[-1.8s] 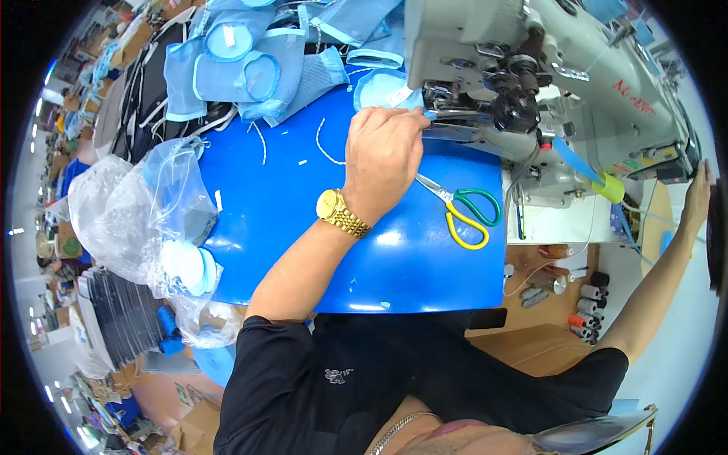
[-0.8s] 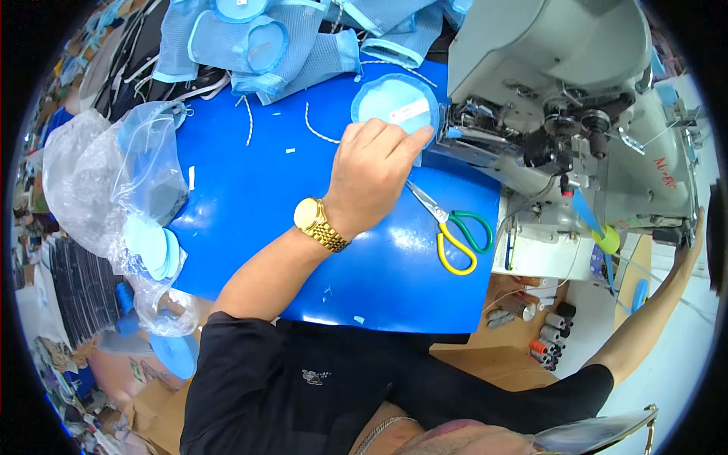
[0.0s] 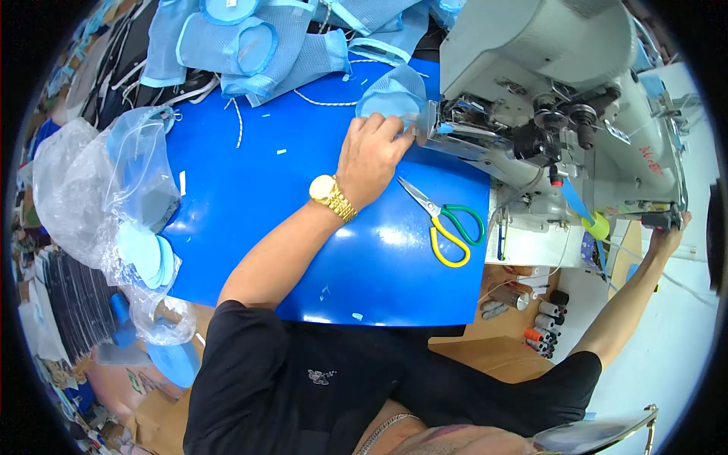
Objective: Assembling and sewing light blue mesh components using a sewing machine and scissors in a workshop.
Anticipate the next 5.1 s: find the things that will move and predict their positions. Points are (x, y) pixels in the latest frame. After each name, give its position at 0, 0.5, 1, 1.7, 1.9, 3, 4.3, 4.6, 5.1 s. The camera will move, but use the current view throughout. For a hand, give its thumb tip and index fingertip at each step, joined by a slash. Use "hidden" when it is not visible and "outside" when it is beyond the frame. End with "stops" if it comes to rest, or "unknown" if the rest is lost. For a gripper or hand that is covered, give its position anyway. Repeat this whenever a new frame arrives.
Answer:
light blue mesh bag with sewn round base: (394, 97) (302, 165) (271, 226) (165, 82) hidden hidden hidden hidden hidden
left hand: (396, 145)/(414, 132) (249, 196)/(245, 189) (207, 234)/(210, 225) (72, 115)/(79, 113) unknown
right hand: (684, 215)/(675, 201) (507, 241)/(514, 225) (445, 225)/(449, 207) (437, 231)/(444, 214) (438, 232)/(443, 216) (546, 184)/(567, 164) (455, 257)/(459, 245) (451, 256)/(455, 246) (438, 236)/(445, 226)

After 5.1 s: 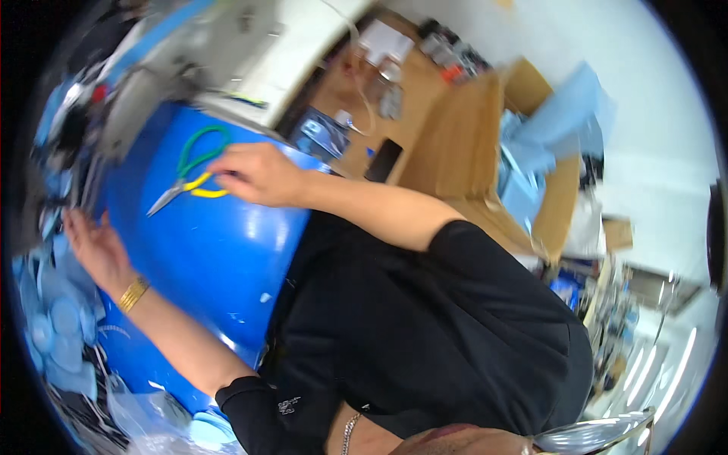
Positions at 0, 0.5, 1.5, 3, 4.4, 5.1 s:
scissors with yellow and green handles: (191, 174) (191, 174) (191, 174) (191, 174) (191, 174) (266, 263)
light blue mesh sleeve with drawstring: hidden hidden (542, 115) (189, 290) (231, 303) (234, 324)
left hand: (76, 217)/(70, 206) (63, 215)/(63, 200) (154, 232)/(147, 224) (231, 316)/(213, 308) (229, 303)/(215, 299) (227, 319)/(220, 308)
right hand: (223, 182)/(213, 171) (469, 143)/(467, 129) (568, 114)/(569, 107) (245, 303)/(223, 297) (218, 247)/(210, 236) (285, 280)/(243, 257)

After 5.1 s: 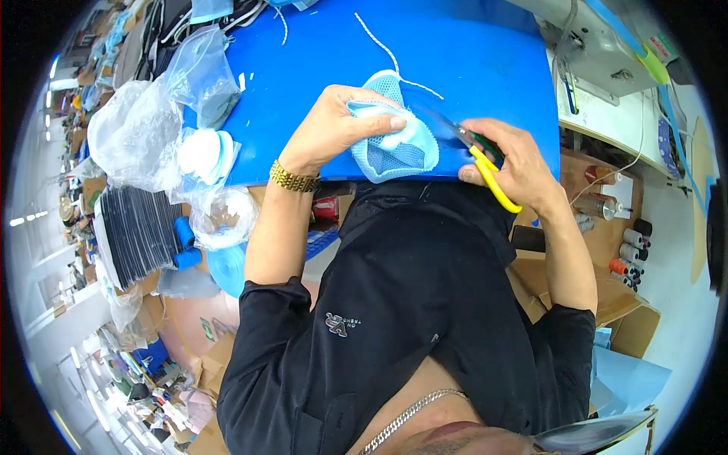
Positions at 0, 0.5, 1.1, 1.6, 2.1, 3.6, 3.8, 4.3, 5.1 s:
scissors with yellow and green handles: (475, 151) (467, 153) (472, 160) (485, 120) (450, 105) (514, 59) stops
light blue mesh sleeve with drawstring: (392, 134) (398, 139) (399, 140) (372, 75) (399, 118) (387, 78) (395, 94) (428, 89) (432, 88)
left hand: (402, 124)/(402, 117) (406, 131)/(406, 124) (411, 134)/(410, 126) (367, 67)/(356, 59) (406, 110)/(386, 41) (360, 131)/(369, 124) (381, 147)/(386, 138) (397, 101)/(396, 90) (224, 160)/(214, 157)
right hand: (458, 175)/(464, 128) (455, 187)/(456, 137) (460, 187)/(459, 143) (461, 148)/(464, 113) (427, 124)/(434, 82) (433, 133)/(419, 105) (432, 145)/(418, 128) (436, 128)/(437, 120) (449, 125)/(450, 118)

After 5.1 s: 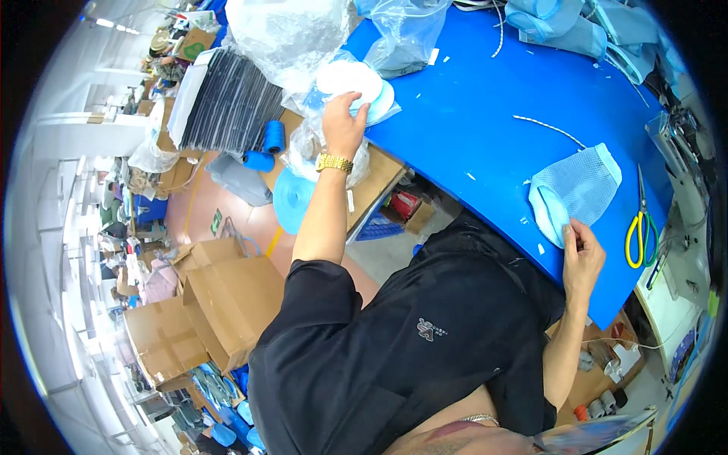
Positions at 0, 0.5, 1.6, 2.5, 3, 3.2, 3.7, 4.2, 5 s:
light blue mesh sleeve with drawstring: (576, 191) (573, 191) (572, 188) (583, 191) (585, 182) stops
round light blue fabric piece: (348, 82) (350, 80) (473, 158) (533, 225) (544, 222) (542, 226) (538, 229) (539, 232) (543, 236)
left hand: (366, 106)/(358, 96) (367, 97)/(360, 96) (474, 128)/(472, 122) (545, 211)/(547, 206) (553, 205)/(551, 194) (549, 210)/(548, 198) (547, 210)/(544, 200) (551, 215)/(544, 201) (556, 215)/(562, 198)

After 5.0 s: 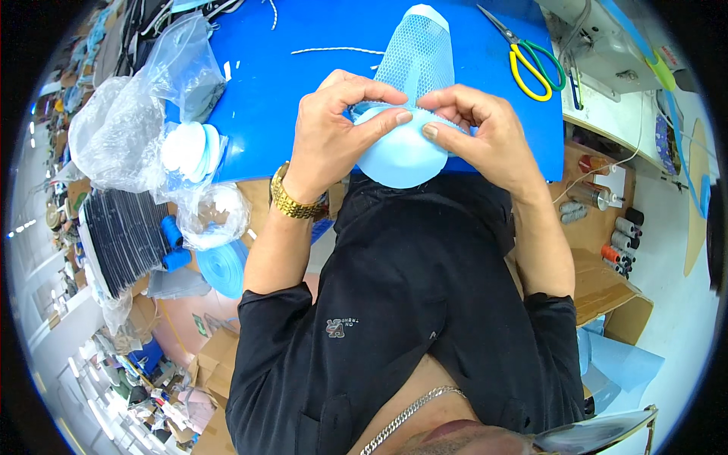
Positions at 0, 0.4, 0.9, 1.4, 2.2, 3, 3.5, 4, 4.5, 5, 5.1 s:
light blue mesh sleeve with drawstring: (416, 61) (428, 62) (309, 132) (409, 36) (434, 14) outside outside outside outside outside outside
round light blue fabric piece: (402, 149) (398, 154) (340, 82) outside outside outside outside outside outside outside outside
left hand: (406, 118)/(399, 97) (399, 111)/(396, 90) (340, 10)/(341, 12) outside outside outside outside outside outside outside outside
right hand: (429, 123)/(432, 112) (424, 125)/(446, 124) (383, 61)/(387, 65) outside/(433, 10) outside/(470, 0) outside outside outside outside outside outside

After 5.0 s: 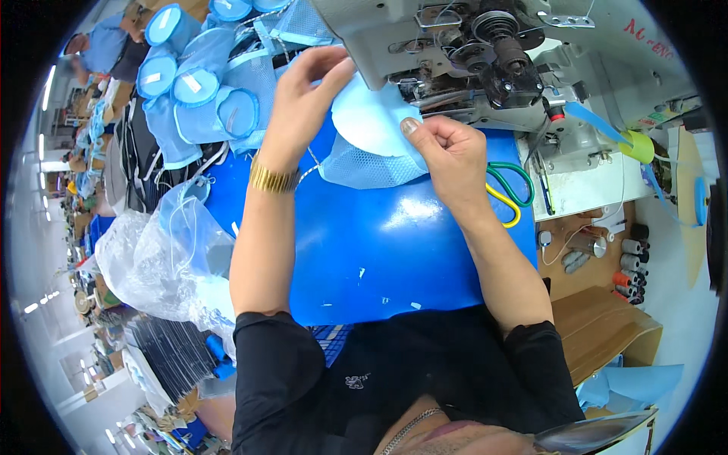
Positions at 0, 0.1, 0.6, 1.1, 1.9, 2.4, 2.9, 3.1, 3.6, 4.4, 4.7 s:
light blue mesh sleeve with drawstring: (366, 166) (362, 168) (400, 98) (403, 88) (409, 83) (407, 82) (408, 84) (407, 83) (402, 94) (403, 77) (409, 79)
left hand: (348, 72)/(348, 65) (302, 120)/(300, 109) (271, 320)/(271, 317) (274, 325)/(270, 324) (271, 322)/(268, 322) (266, 331)/(263, 328) (276, 330)/(268, 330) (273, 332)/(266, 330) (270, 338)/(260, 333) (265, 338)/(249, 333) (263, 341)/(251, 338)
right hand: (407, 123)/(412, 147) (399, 131)/(406, 153) (458, 81)/(447, 81) (456, 73)/(446, 75) (459, 72)/(450, 74) (458, 72)/(450, 73) (457, 73)/(450, 75) (458, 71)/(450, 73) (452, 82)/(443, 85) (455, 64)/(447, 63) (458, 69)/(451, 69)

